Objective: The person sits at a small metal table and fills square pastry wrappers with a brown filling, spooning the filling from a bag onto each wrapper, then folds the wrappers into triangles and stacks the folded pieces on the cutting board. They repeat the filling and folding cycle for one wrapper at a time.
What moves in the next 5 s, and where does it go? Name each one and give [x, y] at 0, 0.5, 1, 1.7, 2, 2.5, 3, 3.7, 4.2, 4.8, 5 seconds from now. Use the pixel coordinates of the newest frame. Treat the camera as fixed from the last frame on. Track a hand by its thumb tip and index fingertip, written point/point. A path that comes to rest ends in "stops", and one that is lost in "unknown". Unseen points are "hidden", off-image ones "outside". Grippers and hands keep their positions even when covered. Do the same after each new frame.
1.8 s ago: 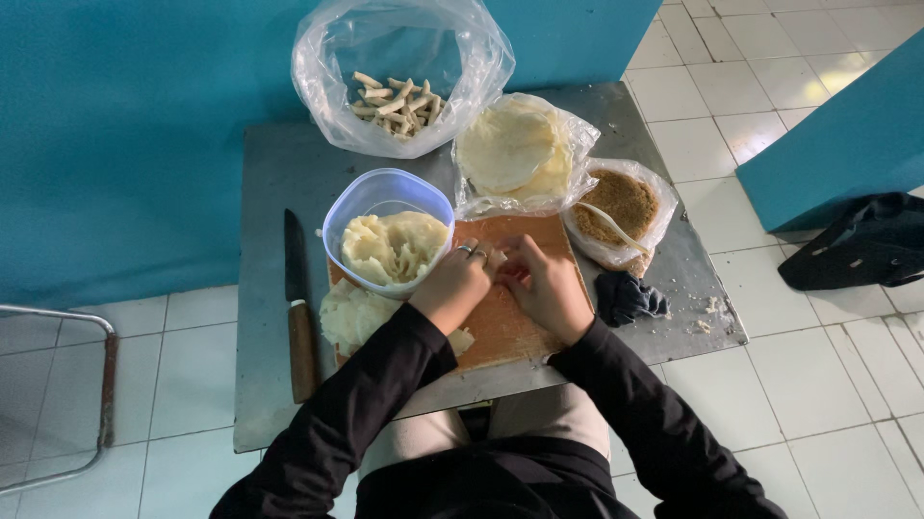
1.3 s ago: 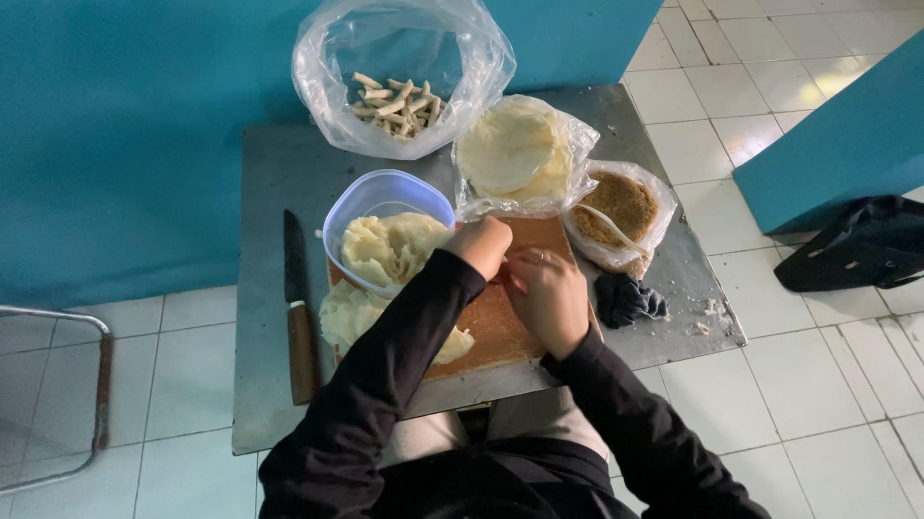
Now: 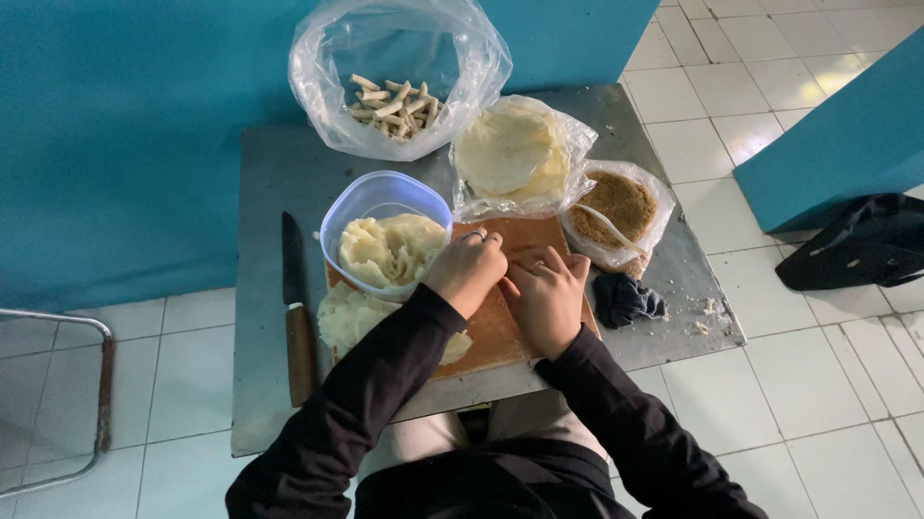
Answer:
rolled pastry stick: hidden [507, 255] [511, 248] [509, 247] [506, 243] [508, 244] [383, 26] hidden hidden hidden hidden
dark crumpled cloth: [627, 300] [627, 300] [627, 300] [627, 300] [627, 300] [627, 300] [621, 298] [615, 296] [451, 305] [529, 264] [546, 298]
left hand: [481, 267]/[482, 265] [486, 268]/[487, 267] [490, 255]/[487, 255] [482, 264]/[484, 261] [486, 259]/[485, 257] [477, 244]/[491, 216] [432, 288]/[428, 268] [445, 348]/[443, 327] [424, 348]/[432, 328] stops
right hand: [500, 276]/[505, 268] [505, 272]/[508, 263] [508, 269]/[508, 262] [514, 264]/[505, 255] [518, 261]/[504, 246] [523, 249]/[523, 241] [474, 156]/[480, 91] [619, 314]/[614, 286] [476, 318]/[453, 306] [555, 272]/[525, 258] [573, 303]/[545, 297]

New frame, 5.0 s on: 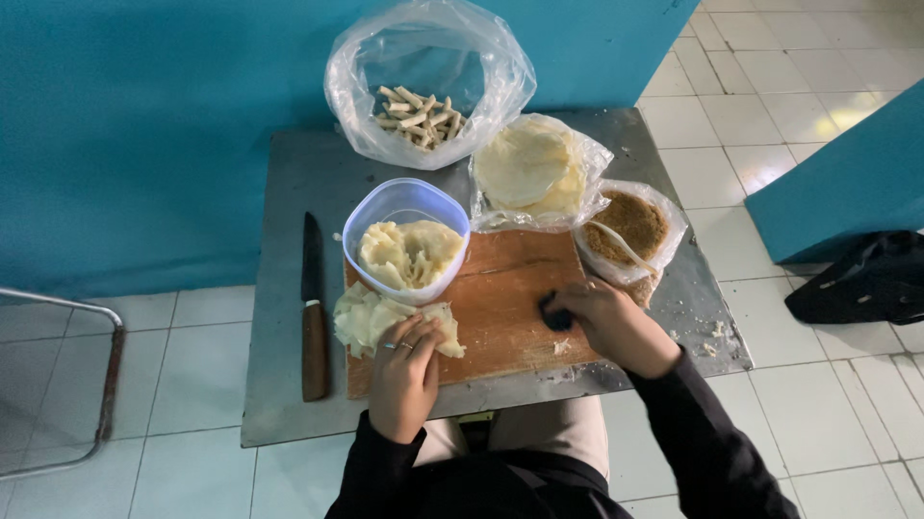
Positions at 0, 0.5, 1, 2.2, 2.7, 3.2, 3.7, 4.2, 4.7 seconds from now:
dark crumpled cloth: [556, 311] [571, 351] [619, 331] [633, 328] stops
wedge-shaped pastry wrapper: hidden hidden hidden [431, 336] [478, 315] [515, 314] [529, 307] stops
left hand: [430, 353]/[439, 334] [431, 353]/[443, 336] [441, 342]/[439, 315] [407, 363]/[401, 352] [482, 351]/[475, 318] [508, 321]/[499, 291] [501, 321]/[503, 288] [381, 355]/[379, 334] [366, 320]/[362, 318]
right hand: [581, 320]/[553, 311] [595, 368]/[570, 363] [631, 342]/[609, 298] [458, 369]/[439, 353] [502, 322]/[491, 308] [542, 323]/[536, 304] [560, 315]/[552, 283] [504, 367]/[484, 341] [446, 355]/[437, 342]

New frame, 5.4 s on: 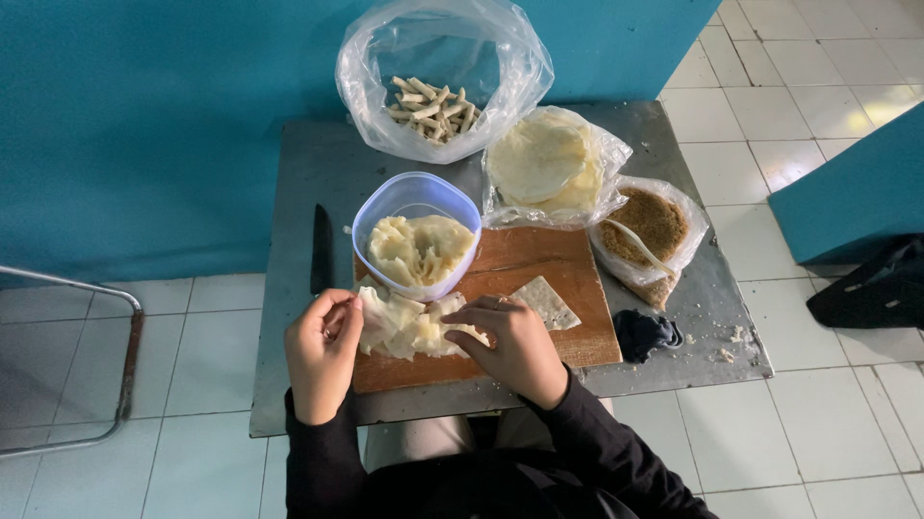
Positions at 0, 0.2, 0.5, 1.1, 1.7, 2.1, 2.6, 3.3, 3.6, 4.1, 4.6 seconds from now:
small torn wrapper strip: hidden hidden hidden hidden hidden hidden [369, 305] [405, 318] [421, 306] [513, 308] [544, 320]
pile of pastry wrapper pieces: [406, 324] [403, 323] [386, 318] [394, 322] [402, 323] [387, 316] [388, 324] [406, 331] [406, 331] [415, 325] [389, 323]
left hand: [362, 300]/[358, 306] [348, 302]/[341, 303] [353, 299]/[347, 299] [336, 298]/[330, 296] [361, 326]/[346, 325] [347, 309]/[343, 308] [347, 304]/[344, 303] [385, 308]/[384, 309] [397, 307]/[397, 304] [396, 315]/[402, 290] [533, 333]/[527, 327]
right hand: [450, 339]/[445, 322] [448, 325]/[444, 314] [398, 338]/[403, 318] [430, 316]/[426, 305] [446, 318]/[440, 306] [397, 358]/[370, 318] [400, 336]/[395, 323] [424, 313]/[420, 298] [445, 305]/[444, 294] [515, 291]/[507, 281] [548, 341]/[544, 302]

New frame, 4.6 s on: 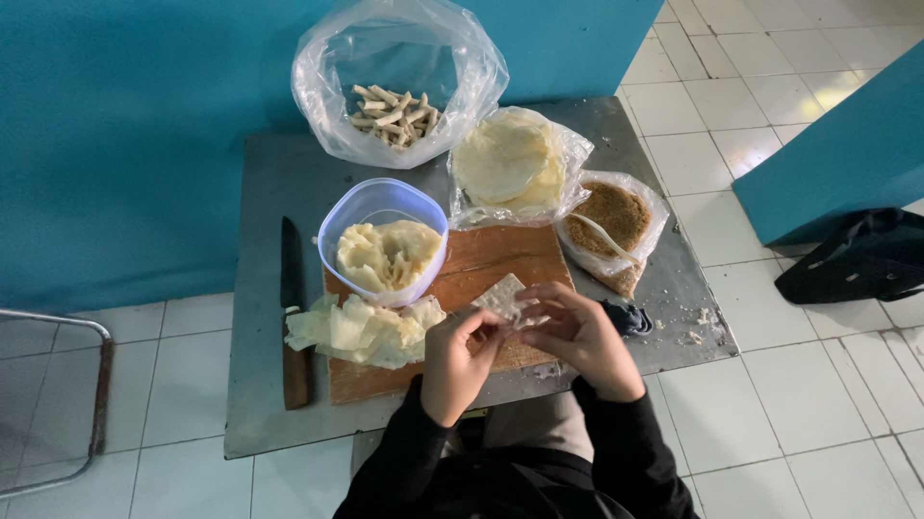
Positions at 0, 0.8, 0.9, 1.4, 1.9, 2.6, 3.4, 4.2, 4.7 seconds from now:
left hand: [511, 331]/[505, 325] [509, 328]/[511, 311] [509, 323]/[504, 304] [515, 318]/[514, 312] [525, 314]/[532, 299] [514, 317]/[517, 313] [501, 325]/[512, 296] [463, 333]/[475, 315] [498, 338]/[517, 319]
right hand: [526, 337]/[519, 299] [526, 305]/[526, 281] [527, 307]/[522, 280] [539, 315]/[532, 295] [541, 318]/[535, 300] [532, 315]/[532, 304] [512, 326]/[507, 305] [525, 325]/[512, 286] [523, 312]/[512, 282]

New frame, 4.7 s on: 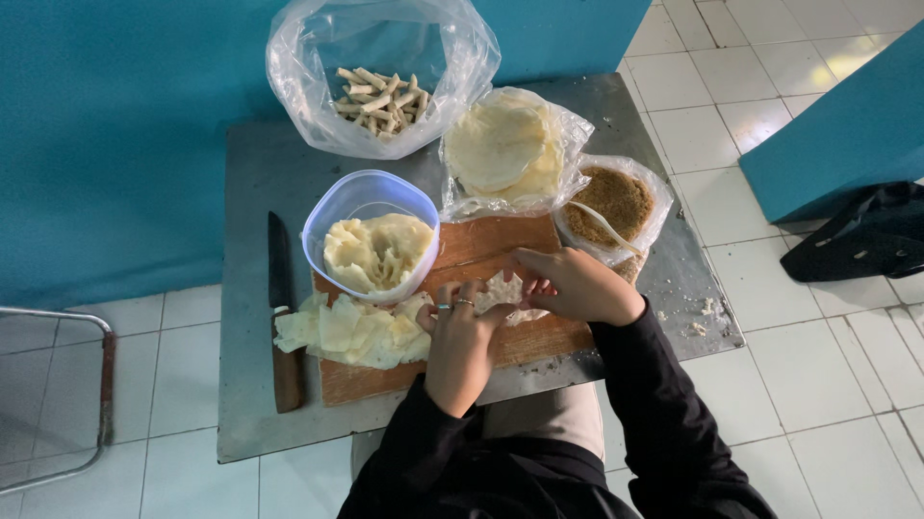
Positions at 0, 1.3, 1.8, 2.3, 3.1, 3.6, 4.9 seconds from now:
left hand: [497, 328]/[516, 309] [502, 329]/[510, 312] [428, 312]/[428, 302] [499, 335]/[512, 314] [521, 335]/[515, 312] stops
right hand: [523, 301]/[510, 271] [545, 306]/[531, 303] [542, 307]/[532, 305] [544, 307]/[534, 299] [422, 232]/[400, 231] [417, 232]/[395, 226] [549, 304]/[515, 271]

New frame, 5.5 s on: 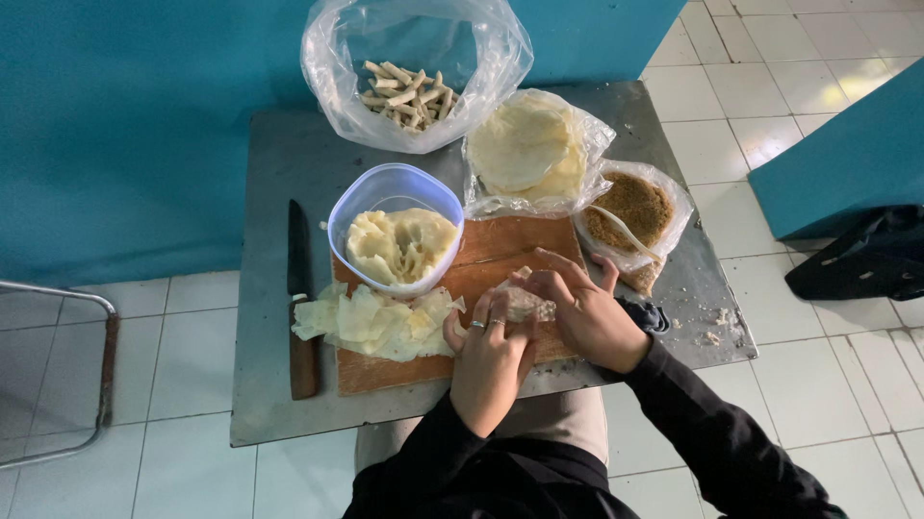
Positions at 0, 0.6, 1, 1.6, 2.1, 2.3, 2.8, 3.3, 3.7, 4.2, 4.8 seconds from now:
right hand: [550, 313]/[523, 273] [571, 309]/[539, 287] [571, 312]/[539, 286] [544, 310]/[523, 279] [539, 322]/[523, 289] [571, 296]/[558, 278] [567, 320]/[546, 288] [570, 326]/[529, 294] [573, 312]/[540, 285] [588, 314]/[561, 282] [588, 315]/[569, 300]

